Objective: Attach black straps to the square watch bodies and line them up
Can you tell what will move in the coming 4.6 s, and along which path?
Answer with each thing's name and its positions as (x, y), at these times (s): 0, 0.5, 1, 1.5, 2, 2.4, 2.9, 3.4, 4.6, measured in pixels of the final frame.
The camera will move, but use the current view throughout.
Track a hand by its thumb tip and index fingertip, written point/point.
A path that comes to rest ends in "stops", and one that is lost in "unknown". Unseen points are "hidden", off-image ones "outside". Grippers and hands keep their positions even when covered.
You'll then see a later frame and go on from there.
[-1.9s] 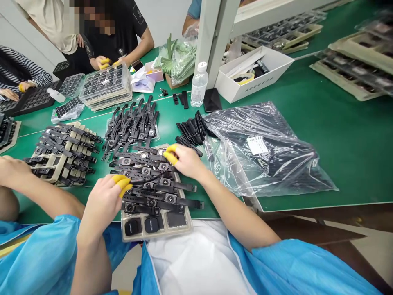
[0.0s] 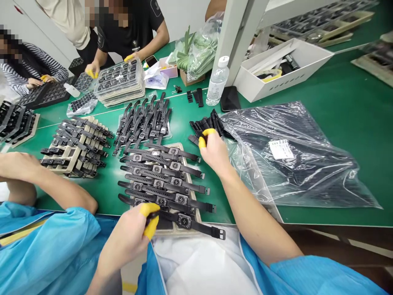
black square watch body: (155, 215) (165, 165) (163, 165) (165, 168) (166, 167) (166, 167) (165, 167) (142, 164) (165, 168)
pair of black watch straps: (203, 137) (174, 173) (173, 170) (174, 174) (175, 173) (175, 173) (174, 174) (163, 173) (175, 175)
left hand: (149, 219)/(158, 212) (163, 170)/(172, 158) (162, 170)/(167, 157) (161, 174)/(172, 159) (165, 173)/(172, 159) (165, 174)/(171, 160) (166, 173)/(170, 160) (146, 164)/(144, 160) (163, 172)/(171, 159)
right hand: (202, 139)/(201, 136) (170, 172)/(171, 174) (170, 167)/(172, 173) (170, 171)/(171, 176) (171, 167)/(174, 173) (168, 166)/(174, 174) (167, 167)/(171, 172) (165, 173)/(168, 181) (167, 172)/(171, 174)

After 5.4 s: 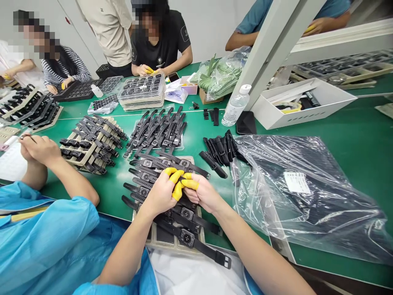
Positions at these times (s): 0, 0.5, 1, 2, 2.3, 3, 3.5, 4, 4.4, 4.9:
black square watch body: (179, 178) (183, 186) (162, 200) (164, 236) stops
black square watch body: hidden hidden (140, 235) hidden hidden (160, 190) (183, 167) (184, 167) (186, 168) (185, 172)
pair of black watch straps: (186, 185) (195, 192) (173, 201) (182, 252) stops
pair of black watch straps: hidden hidden hidden (207, 167) (209, 159) (213, 164) (191, 179) (194, 177) (194, 176) (191, 179)
left hand: (179, 186)/(184, 172) (184, 194)/(193, 179) (152, 203)/(158, 190) (140, 223)/(140, 228) (131, 240)/(134, 241) (161, 193)/(166, 184) (180, 171)/(192, 160) (180, 170)/(193, 161) (185, 173)/(194, 162) (185, 173)/(193, 167)
right hand: (179, 181)/(183, 185) (188, 188)/(192, 190) (176, 204)/(175, 203) (186, 190)/(183, 187) (210, 160)/(210, 155) (215, 156)/(219, 154) (187, 176)/(188, 179) (191, 172)/(192, 176) (193, 171)/(197, 176) (190, 172)/(193, 177)

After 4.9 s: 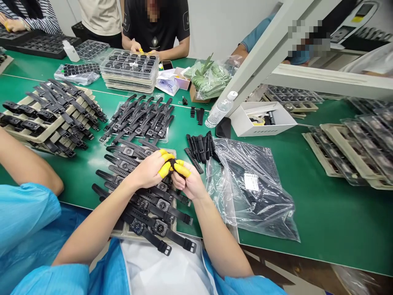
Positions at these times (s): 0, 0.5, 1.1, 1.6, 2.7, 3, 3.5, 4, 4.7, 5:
black square watch body: (169, 163) (169, 162) (168, 162) (168, 162) (168, 162) (168, 160) (133, 138) (167, 162) (171, 164) (169, 166)
pair of black watch straps: (176, 171) (177, 169) (175, 169) (175, 169) (177, 170) (180, 173) (158, 161) (175, 176) stops
left hand: (169, 164)/(177, 159) (168, 164)/(177, 159) (166, 167)/(174, 161) (166, 166)/(175, 160) (167, 166)/(175, 159) (169, 164)/(176, 152) (138, 132)/(130, 135) (164, 164)/(180, 156) (168, 167)/(182, 156) (169, 170)/(177, 159)
right hand: (175, 164)/(176, 170) (177, 163)/(177, 170) (176, 162)/(177, 172) (174, 163)/(174, 170) (175, 162)/(174, 169) (178, 161)/(175, 164) (168, 167)/(165, 178) (170, 167)/(170, 170) (175, 163)/(177, 168) (173, 163)/(175, 168)

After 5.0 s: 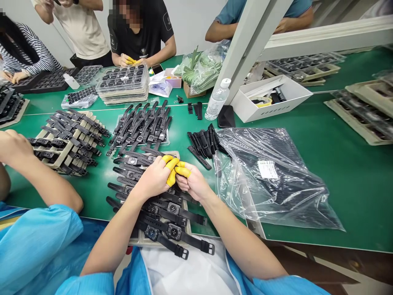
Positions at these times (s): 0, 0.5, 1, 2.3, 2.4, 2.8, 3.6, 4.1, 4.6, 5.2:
black square smartwatch with straps: (174, 232) (174, 232) (174, 232) (174, 232) (174, 232) (174, 232) (172, 231) (141, 241) hidden hidden
black square watch body: (152, 233) (152, 233) (152, 233) (152, 233) (152, 233) (152, 233) (148, 230) (122, 217) hidden hidden
black square watch body: (173, 170) (173, 163) (150, 176) (126, 232) (126, 232) (126, 232) (117, 229) (105, 192) hidden hidden
pair of black watch straps: (179, 176) (182, 170) (164, 180) (145, 242) (145, 242) (145, 242) (139, 239) hidden hidden hidden
clear plastic tray of strapped watches: (153, 197) (153, 197) (153, 197) (153, 197) (153, 197) (153, 197) (146, 199) (159, 187) (170, 148) (171, 143)
left hand: (173, 173)/(179, 161) (166, 169)/(177, 153) (126, 178)/(133, 175) (111, 248)/(116, 241) (111, 249)/(115, 242) (119, 242)/(113, 240) (130, 240)/(130, 226) (113, 215)/(108, 215) (140, 184)/(145, 175) (166, 172)/(166, 173)
right hand: (173, 167)/(178, 171) (174, 168)/(175, 168) (166, 186)/(165, 189) (201, 149)/(200, 146) (202, 150)/(202, 145) (195, 153)/(194, 150) (194, 152)/(191, 151) (206, 146)/(191, 157) (212, 153)/(202, 150) (209, 154)/(194, 145)

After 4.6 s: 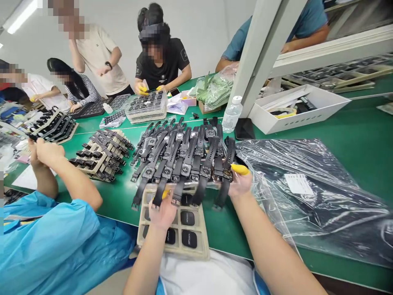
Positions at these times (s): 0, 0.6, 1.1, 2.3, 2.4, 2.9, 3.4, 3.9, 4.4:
clear plastic tray of strapped watches: (186, 158) (187, 154) (182, 151) (162, 134) (163, 134) (161, 134) (163, 134) (162, 139) (162, 139)
left hand: (159, 188)/(163, 181) (182, 178)/(182, 180) (169, 164)/(169, 165) (155, 145)/(155, 143) (154, 146)/(156, 143) (153, 144)/(154, 141) (153, 147)/(154, 143) (143, 157)/(142, 155) (172, 163)/(170, 157)
right hand: (227, 164)/(217, 161) (224, 165)/(209, 156) (217, 162)/(205, 154) (211, 160)/(199, 156) (211, 160)/(199, 156) (202, 164)/(198, 160) (201, 165)/(198, 162) (208, 170)/(208, 165) (209, 167)/(209, 164)

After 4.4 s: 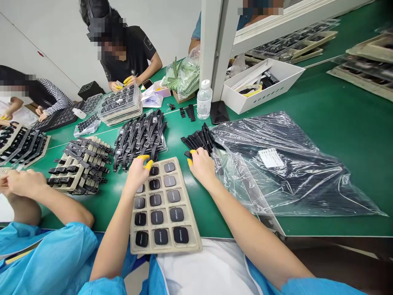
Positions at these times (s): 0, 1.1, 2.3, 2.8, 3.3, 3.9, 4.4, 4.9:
black square watch body: hidden (159, 155) (155, 155) (152, 165) (146, 168) (98, 171) (146, 170) (154, 173)
pair of black watch straps: (189, 155) (186, 163) (172, 165) (166, 169) (167, 175) (154, 176) (172, 176) (167, 180)
left hand: (153, 163)/(150, 158) (171, 158)/(167, 154) (174, 166)/(179, 158) (175, 170)/(180, 162) (175, 169)/(175, 161) (142, 155)/(141, 157) (175, 166)/(177, 158) (174, 173)/(184, 162)
right hand: (191, 159)/(191, 156) (184, 151)/(186, 157) (176, 161)/(183, 168) (175, 164)/(183, 172) (175, 164)/(178, 170) (174, 175)/(183, 181) (181, 168)/(182, 173) (175, 173)/(185, 181)

